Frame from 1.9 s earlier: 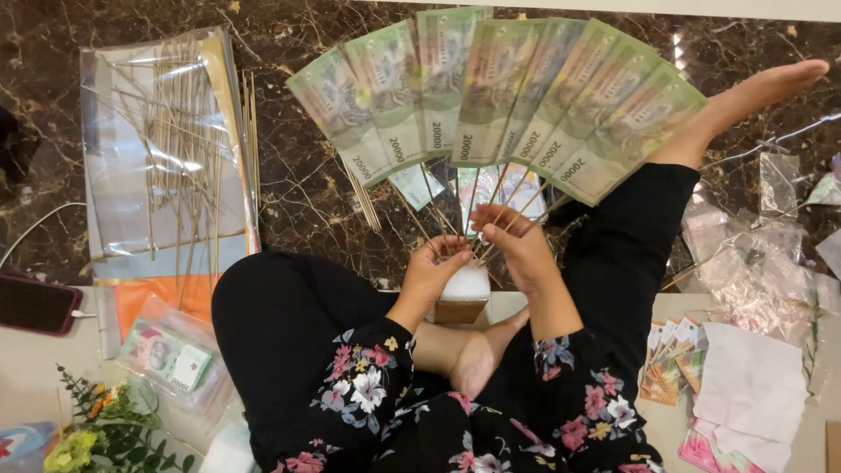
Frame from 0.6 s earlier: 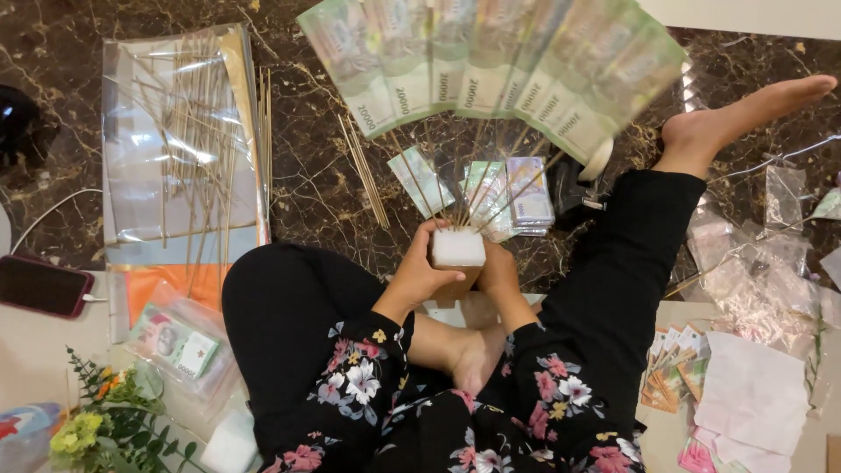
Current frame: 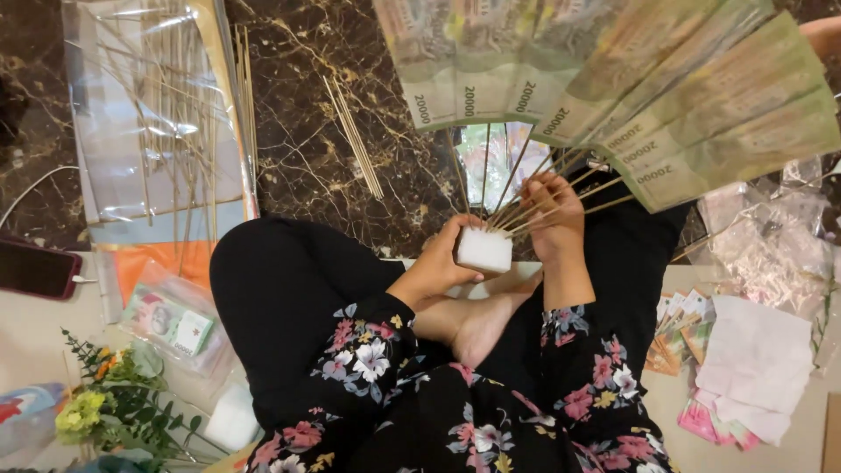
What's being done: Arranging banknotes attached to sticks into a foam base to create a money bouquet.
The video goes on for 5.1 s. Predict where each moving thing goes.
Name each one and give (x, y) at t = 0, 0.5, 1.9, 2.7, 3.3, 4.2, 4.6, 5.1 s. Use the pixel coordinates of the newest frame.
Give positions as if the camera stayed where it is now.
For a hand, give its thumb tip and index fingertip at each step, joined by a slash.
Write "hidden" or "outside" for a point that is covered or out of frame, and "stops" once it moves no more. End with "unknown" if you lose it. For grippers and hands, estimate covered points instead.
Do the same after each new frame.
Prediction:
foam and cardboard base with fan of banknotes: (484, 251) (485, 252) (484, 270) (489, 266) stops
left hand: (486, 282)/(480, 225) (486, 283)/(481, 223) (488, 224)/(489, 208) (484, 225)/(479, 218) (488, 232)/(481, 220) (485, 229)/(478, 217) (484, 221)/(477, 211) (486, 222)/(479, 212)
right hand: (531, 179)/(543, 178) (548, 173)/(556, 167) (499, 191)/(507, 180) (495, 302)/(498, 228) (484, 297)/(493, 244) stops

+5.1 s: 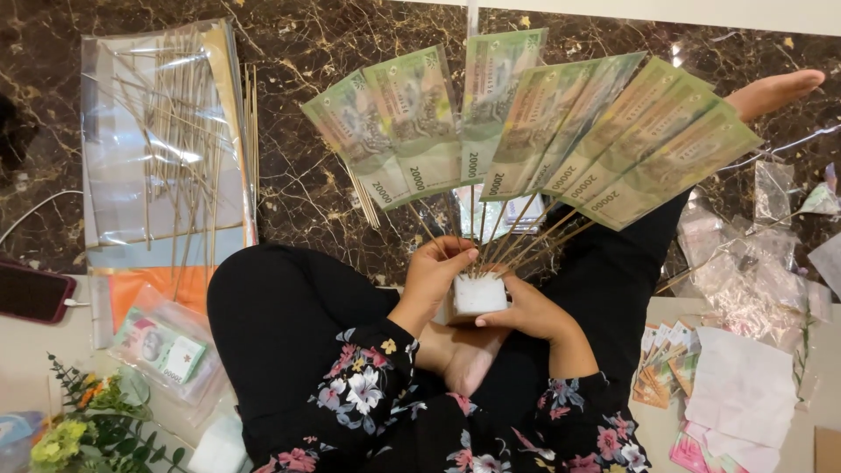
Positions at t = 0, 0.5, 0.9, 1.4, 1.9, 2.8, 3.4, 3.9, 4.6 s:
green 20000 banknote on a stick: (472, 26) (473, 26) (495, 24) (523, 55) (523, 62) (538, 29) (468, 69) (436, 58) (435, 77)
left hand: (478, 256)/(471, 245) (480, 252)/(473, 245) (479, 259)/(477, 252) (481, 257)/(482, 250) (485, 261)/(483, 253) (484, 264)/(486, 254) (476, 260)/(480, 252) (468, 251)/(469, 242) (468, 247)/(472, 241)
right hand: (473, 324)/(484, 274) (474, 323)/(485, 274) (541, 303)/(541, 253) (517, 90)/(509, 82) (576, 96)/(559, 95) (497, 100)/(472, 112) (607, 199)/(656, 173) (462, 300)/(490, 249) (472, 264)/(485, 250)

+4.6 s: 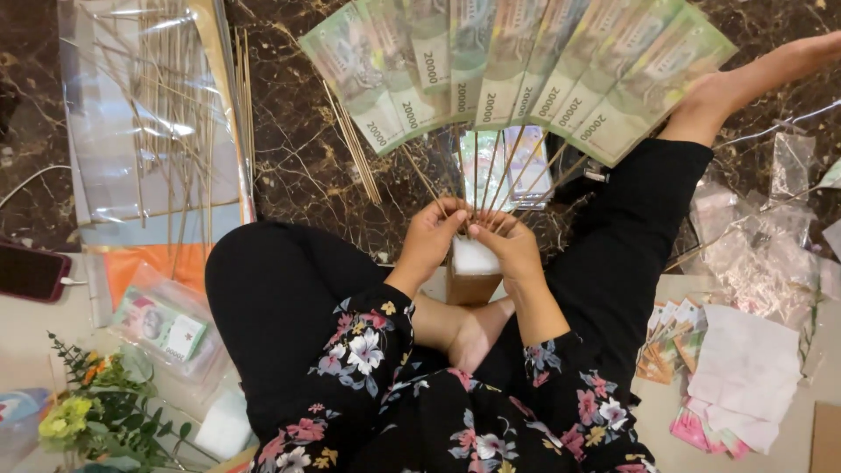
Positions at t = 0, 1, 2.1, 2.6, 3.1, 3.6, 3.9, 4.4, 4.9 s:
green 20000 banknote on a stick: (428, 33) (446, 38) (441, 33) (449, 29) (454, 30) (449, 44) (447, 39) stops
left hand: (463, 211)/(466, 205) (473, 217)/(469, 211) (470, 225)/(469, 222) (471, 230)/(466, 226) (474, 231)/(466, 229) (472, 238)/(466, 235) (477, 233)/(471, 227) (470, 213)/(469, 209) (470, 219)/(469, 205)
right hand: (467, 229)/(480, 216) (470, 228)/(478, 220) (472, 224)/(479, 217) (476, 219)/(480, 219) stops

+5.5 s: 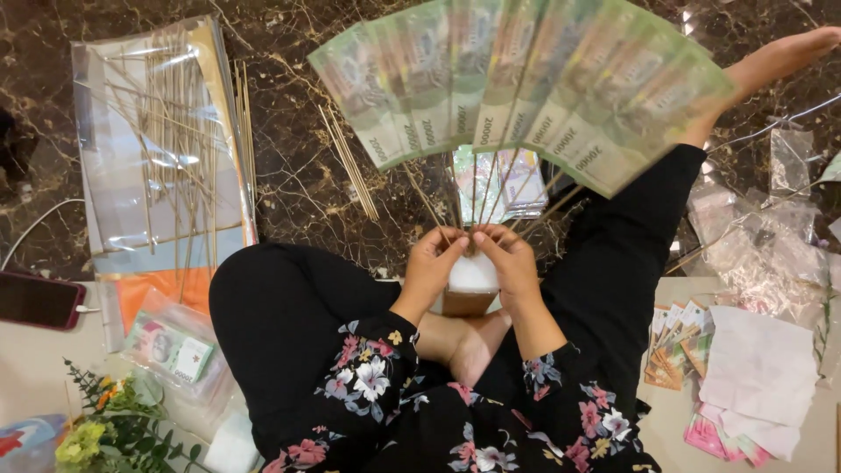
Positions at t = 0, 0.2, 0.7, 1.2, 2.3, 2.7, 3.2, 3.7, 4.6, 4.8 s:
green 20000 banknote on a stick: (426, 76) (442, 78) (423, 82) (426, 85) (450, 89) (451, 81) (462, 83) (454, 78) (469, 75) (468, 75)
right hand: (476, 235)/(480, 231) (472, 236)/(480, 235) (477, 233)/(482, 227) (477, 234)/(483, 222) (464, 299)/(475, 259) (465, 303)/(477, 260) (463, 300)/(473, 259) (462, 289)/(473, 240) (480, 219)/(485, 218) (479, 216)/(485, 216)

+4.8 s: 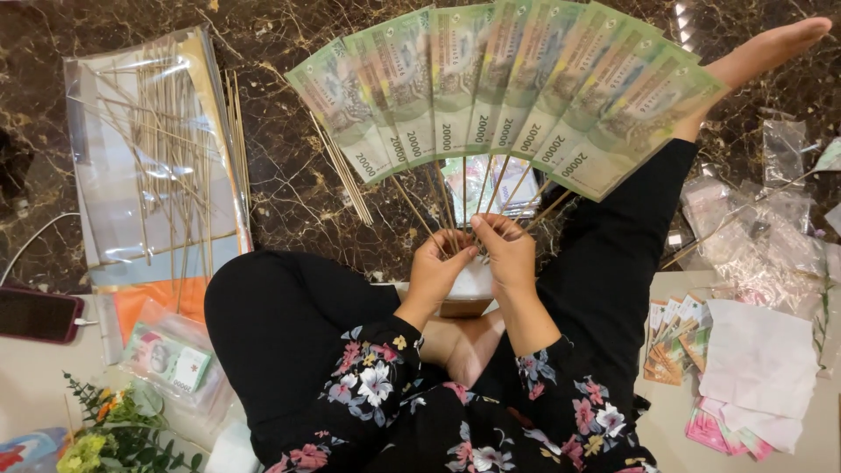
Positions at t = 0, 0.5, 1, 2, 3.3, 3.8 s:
foam and cardboard base with fan of banknotes: (469, 285) (469, 284) (469, 283) (458, 274) (445, 272) (444, 267)
green 20000 banknote on a stick: (459, 81) (452, 79) (452, 78) (434, 82) (412, 115) (411, 111)
left hand: (477, 251)/(467, 240) (472, 250)/(466, 241) (471, 250)/(467, 241) (478, 275)/(449, 234) (451, 254)/(451, 227) (457, 251)/(448, 222)
right hand: (473, 220)/(479, 220) (482, 218)/(488, 217) (479, 217)/(483, 215) (497, 215)/(483, 208) (450, 264)/(461, 260) (686, 81)/(692, 56)

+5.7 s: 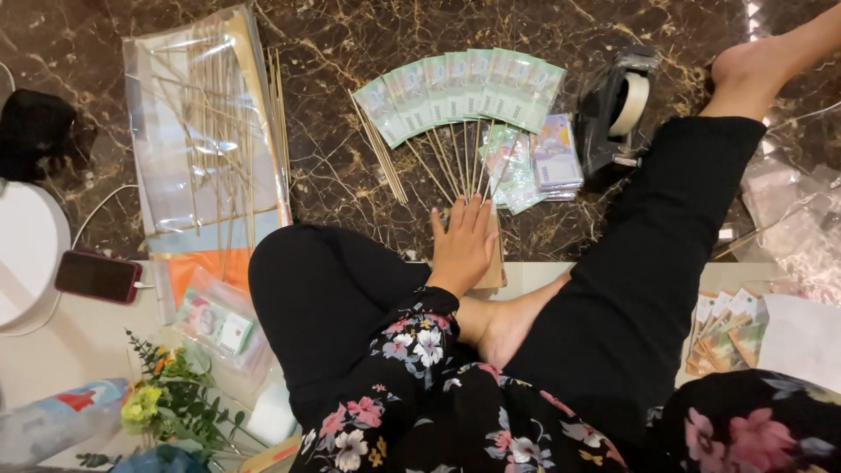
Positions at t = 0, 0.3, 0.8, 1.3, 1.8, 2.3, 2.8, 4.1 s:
foam and cardboard base with fan of banknotes: (481, 250) (481, 250) (481, 250) (481, 250) (481, 250) (478, 256) (482, 249) (507, 250)
green 20000 banknote on a stick: (457, 85) (457, 85) (457, 85) (457, 85) (457, 85) (456, 91) (459, 45) (538, 44)
left hand: (494, 231)/(487, 203) (496, 231)/(488, 203) (494, 230)/(486, 202) (492, 235)/(483, 202) (496, 235)/(488, 201) (490, 240)/(453, 221) (490, 257)/(463, 215) (504, 281)/(487, 226)

